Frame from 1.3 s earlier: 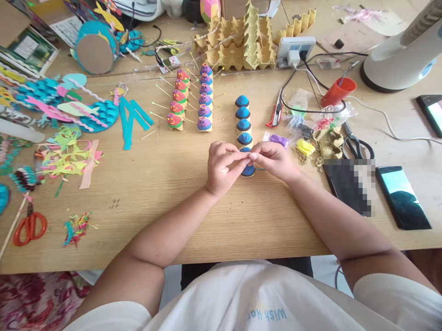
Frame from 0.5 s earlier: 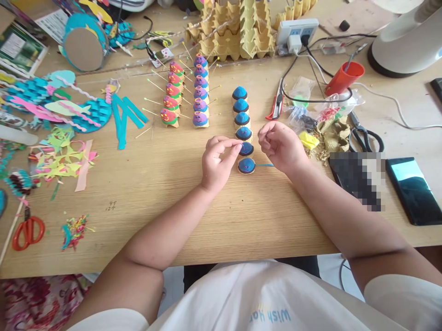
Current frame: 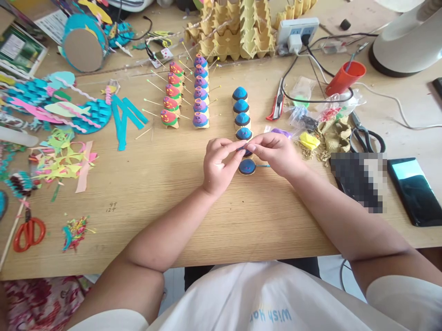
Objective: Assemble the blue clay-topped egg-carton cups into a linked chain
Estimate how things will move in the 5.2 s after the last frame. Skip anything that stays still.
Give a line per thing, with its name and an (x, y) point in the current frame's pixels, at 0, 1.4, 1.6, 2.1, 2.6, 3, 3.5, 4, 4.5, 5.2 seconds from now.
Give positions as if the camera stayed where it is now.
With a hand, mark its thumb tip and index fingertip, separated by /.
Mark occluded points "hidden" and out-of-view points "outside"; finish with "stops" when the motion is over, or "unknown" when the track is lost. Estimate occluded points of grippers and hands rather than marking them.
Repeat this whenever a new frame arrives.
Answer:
right hand: (246, 147)/(247, 150) (250, 140)/(251, 144) (253, 138)/(255, 146) (250, 140)/(255, 160) (247, 147)/(247, 156) (248, 143)/(256, 151) (249, 143)/(254, 151) (248, 141)/(248, 153) (244, 148)/(247, 158) (245, 149)/(247, 154)

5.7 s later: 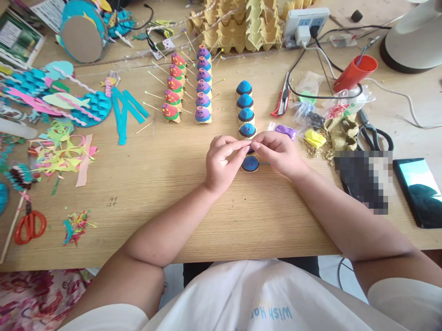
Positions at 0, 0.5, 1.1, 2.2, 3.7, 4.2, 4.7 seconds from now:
left hand: (248, 146)/(251, 142) (249, 147)/(251, 142) (246, 144)/(248, 143) (246, 144)/(248, 141) (247, 142)/(248, 143) (248, 144)/(251, 148) (238, 138)/(249, 147)
right hand: (250, 145)/(250, 152) (250, 146)/(252, 151) (260, 131)/(263, 138) (270, 123)/(270, 120) (257, 133)/(255, 136) (247, 151)/(244, 143) (253, 140)/(256, 144)

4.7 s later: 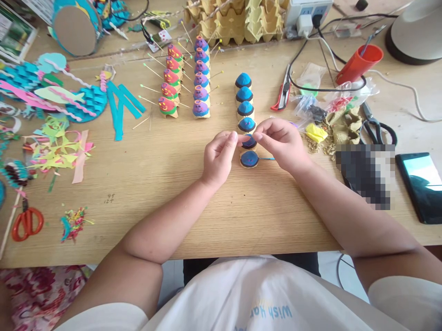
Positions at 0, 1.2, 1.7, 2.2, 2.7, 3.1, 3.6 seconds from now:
egg-carton strip with blue clay tops: (246, 118) (246, 118) (246, 118) (246, 118) (246, 119) (246, 125) (246, 127)
left hand: (236, 131)/(248, 142) (249, 141)/(253, 139) (248, 140)/(249, 141) (240, 134)/(244, 128) (240, 136)/(243, 125) (237, 133)/(244, 131) (238, 136)/(243, 121)
right hand: (252, 133)/(255, 138) (254, 132)/(256, 146) (255, 129)/(251, 147) (251, 128)/(257, 134) (251, 130)/(256, 135) (249, 135)/(255, 140) (247, 140)/(251, 144)

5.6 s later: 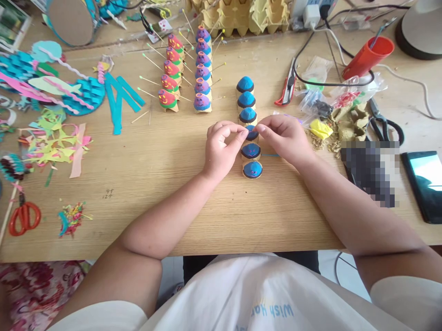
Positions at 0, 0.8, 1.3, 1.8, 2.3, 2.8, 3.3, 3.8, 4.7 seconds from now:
small piece of purple clay: (257, 128) (253, 134) (252, 136) (251, 136) (251, 136) (251, 136) (260, 125) (263, 122) (270, 116)
left hand: (247, 130)/(244, 132) (243, 130)/(246, 125) (242, 132)/(246, 125) (242, 132)/(246, 125) (243, 132)/(246, 125) (242, 133)/(246, 125) (241, 134)/(246, 125) (238, 136)/(245, 125) (241, 132)/(244, 124)
right hand: (252, 128)/(255, 135) (246, 134)/(255, 138) (247, 135)/(256, 139) (246, 136)/(259, 141) (247, 136)/(258, 140) (246, 135)/(258, 139) (253, 128)/(260, 129) (247, 137)/(251, 124) (262, 115)/(269, 106)

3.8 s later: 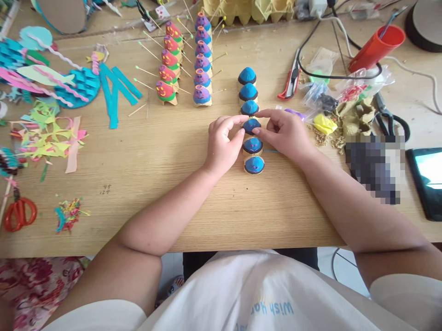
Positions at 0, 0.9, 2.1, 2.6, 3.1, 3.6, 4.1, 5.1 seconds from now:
small piece of purple clay: (266, 116) (274, 110) (268, 111) (264, 115) (261, 120) (255, 123) (258, 127) (269, 114)
left hand: (240, 131)/(247, 119) (242, 126)/(246, 118) (238, 127)/(243, 117) (240, 126)/(245, 119) (241, 126)/(247, 119) (245, 126)/(250, 120) (258, 130)/(258, 124) (246, 124)/(246, 116)
right hand: (249, 132)/(253, 119) (265, 109)/(272, 99) (268, 106)/(270, 111) (263, 113)/(265, 122) (259, 119)/(261, 125) (254, 127)/(255, 127) (257, 128)/(253, 131) (267, 112)/(266, 134)

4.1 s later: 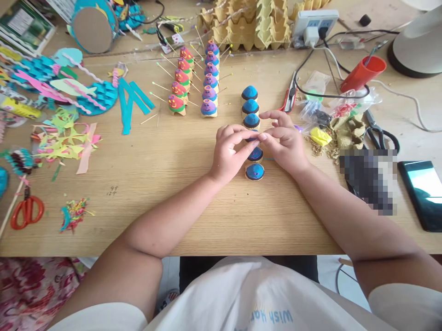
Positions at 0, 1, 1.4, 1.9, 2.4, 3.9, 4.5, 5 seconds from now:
small piece of purple clay: (259, 137) (269, 126) (271, 124) (272, 124) (263, 139) (263, 139) (258, 136) (259, 137)
left hand: (259, 140)/(259, 134) (248, 134)/(248, 127) (248, 134)/(248, 127) (258, 139)/(258, 135) (259, 139)/(258, 139) (261, 144)/(261, 138) (255, 137)/(254, 137) (257, 140)/(258, 136)
right hand: (258, 137)/(254, 140) (267, 125)/(266, 144) (272, 120)/(266, 137) (271, 122)/(267, 149) (271, 128)/(256, 141) (263, 132)/(265, 153) (258, 139)/(254, 139) (265, 128)/(265, 141)

